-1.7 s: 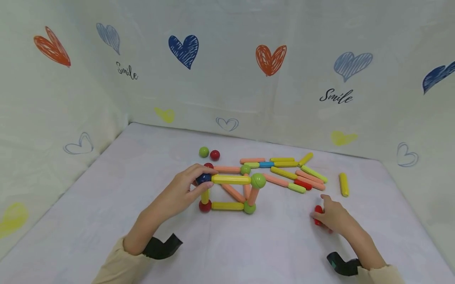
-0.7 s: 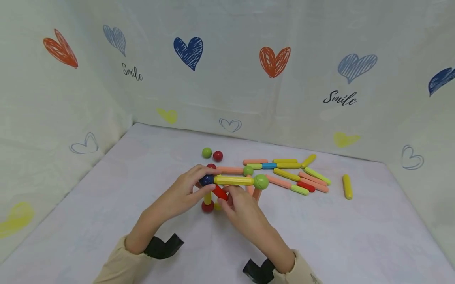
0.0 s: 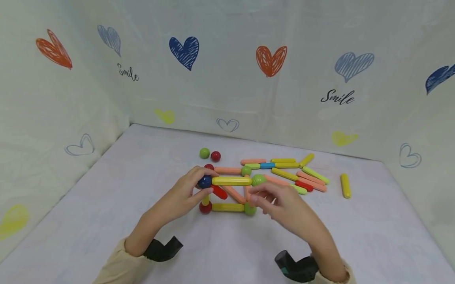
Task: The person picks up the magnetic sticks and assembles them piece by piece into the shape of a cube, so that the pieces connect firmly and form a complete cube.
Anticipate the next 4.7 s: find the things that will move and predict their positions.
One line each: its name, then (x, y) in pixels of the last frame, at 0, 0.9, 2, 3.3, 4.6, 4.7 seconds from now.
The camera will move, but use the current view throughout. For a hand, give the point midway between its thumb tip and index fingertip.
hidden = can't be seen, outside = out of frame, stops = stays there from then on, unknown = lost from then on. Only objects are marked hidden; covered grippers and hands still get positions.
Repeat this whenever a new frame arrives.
long yellow magnetic stick: (346, 185) (346, 186) (268, 214) (233, 200) (225, 207) (225, 207)
left hand: (212, 186) (212, 186) (213, 186) (211, 187) (203, 205) (203, 200)
right hand: (248, 198) (352, 184) (263, 217) (228, 203) (243, 228) (240, 231)

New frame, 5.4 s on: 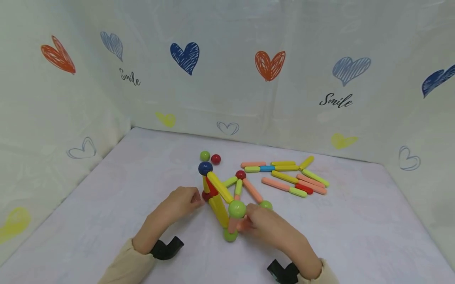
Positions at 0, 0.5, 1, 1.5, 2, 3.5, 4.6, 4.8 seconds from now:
partly built magnetic cube frame: (233, 201) (233, 201) (237, 195) stops
long salmon magnetic stick: (275, 184) (275, 184) (275, 184) (275, 184) (276, 186) (260, 193) (242, 193) (243, 193)
left hand: (201, 205) (234, 233) (225, 221) (215, 208) (215, 203) (219, 188) (214, 177) (201, 167)
right hand: (241, 229) (256, 207) (257, 213) (260, 201) (270, 188) (257, 191) (243, 197) (245, 198)

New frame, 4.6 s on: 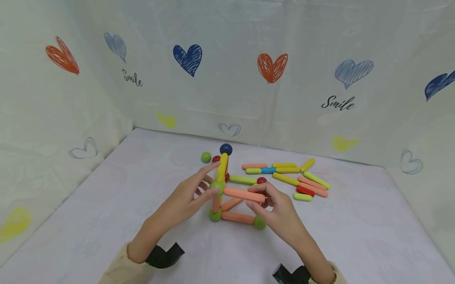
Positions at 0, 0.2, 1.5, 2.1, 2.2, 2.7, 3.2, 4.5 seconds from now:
green magnetic ball: (206, 157) (206, 157) (204, 160) (190, 181) (191, 188) (227, 225) (244, 232) (244, 231)
left hand: (216, 179) (203, 168) (201, 161) (189, 183) (190, 190) (230, 225) (245, 237) (224, 187)

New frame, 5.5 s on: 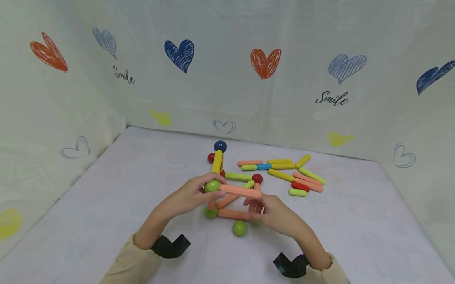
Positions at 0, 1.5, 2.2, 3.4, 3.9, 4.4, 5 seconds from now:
green magnetic ball: (240, 228) (269, 196) stops
long salmon magnetic stick: (309, 185) (309, 185) hidden (307, 186) (308, 188) (309, 178) (278, 193)
right hand: (242, 212) (269, 200) (302, 176) (308, 190) (307, 190) (307, 181) (275, 199)

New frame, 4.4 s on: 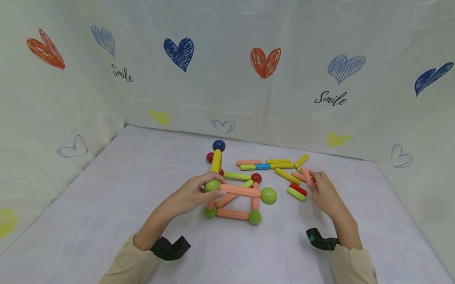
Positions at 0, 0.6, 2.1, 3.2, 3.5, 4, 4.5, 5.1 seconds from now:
long salmon magnetic stick: (308, 177) (277, 193) (260, 209) stops
short red magnetic stick: (299, 189) (299, 189) (299, 189) (299, 189) (297, 188) (301, 190) (303, 174) (260, 197)
right hand: (306, 180) (274, 199) (257, 213) (300, 188) (299, 192) (299, 193) (301, 178) (256, 203)

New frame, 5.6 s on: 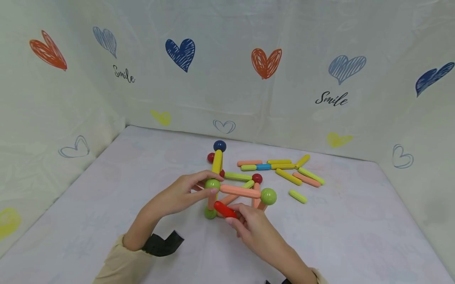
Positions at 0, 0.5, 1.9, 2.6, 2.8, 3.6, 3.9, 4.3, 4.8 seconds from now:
short red magnetic stick: (225, 210) (225, 201) (226, 203) (226, 202) stops
long yellow magnetic stick: (289, 177) (289, 177) (289, 177) (289, 176) (289, 177) (291, 177) (295, 165) (282, 171) (252, 216)
right hand: (223, 219) (223, 210) (297, 175) (296, 181) (296, 181) (298, 185) (301, 177) (291, 188) (266, 231)

